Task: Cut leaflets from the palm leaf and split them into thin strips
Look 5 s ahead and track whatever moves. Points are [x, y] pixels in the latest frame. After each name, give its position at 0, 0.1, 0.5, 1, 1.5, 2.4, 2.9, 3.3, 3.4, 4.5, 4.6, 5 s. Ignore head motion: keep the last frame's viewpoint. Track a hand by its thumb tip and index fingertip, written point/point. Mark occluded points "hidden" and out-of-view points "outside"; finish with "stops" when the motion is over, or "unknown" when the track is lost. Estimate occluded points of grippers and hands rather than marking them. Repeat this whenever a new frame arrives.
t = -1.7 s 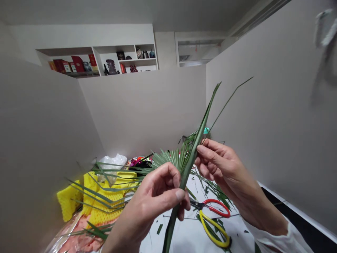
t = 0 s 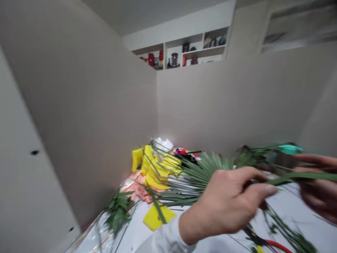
split green palm leaflet: [295, 176] [293, 172] [321, 173] [325, 175] [316, 176] [305, 179] [302, 185] [287, 187] [286, 188] [276, 195] [276, 192] [269, 192]
left hand: [278, 188]/[284, 197] [279, 189]/[280, 197] [283, 190]/[275, 182] [278, 180]/[274, 210] [274, 178]/[273, 202] [283, 182]/[276, 195] [266, 176]/[269, 181] [246, 177]/[265, 174] [248, 174]/[268, 172] [245, 153]/[244, 156] [262, 162]/[243, 151] [260, 160]/[249, 149]

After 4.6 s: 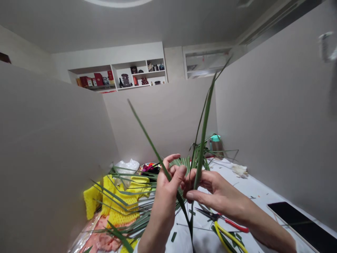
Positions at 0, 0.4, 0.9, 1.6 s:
split green palm leaflet: [197, 179] [195, 181] [199, 167] [213, 173]
left hand: [185, 162]/[179, 156] [184, 161]/[185, 152] [188, 162]/[207, 159] [211, 184]/[215, 176]
right hand: [186, 196]/[191, 194] [183, 198]/[184, 195] [191, 172]/[195, 174] [213, 163]/[208, 164]

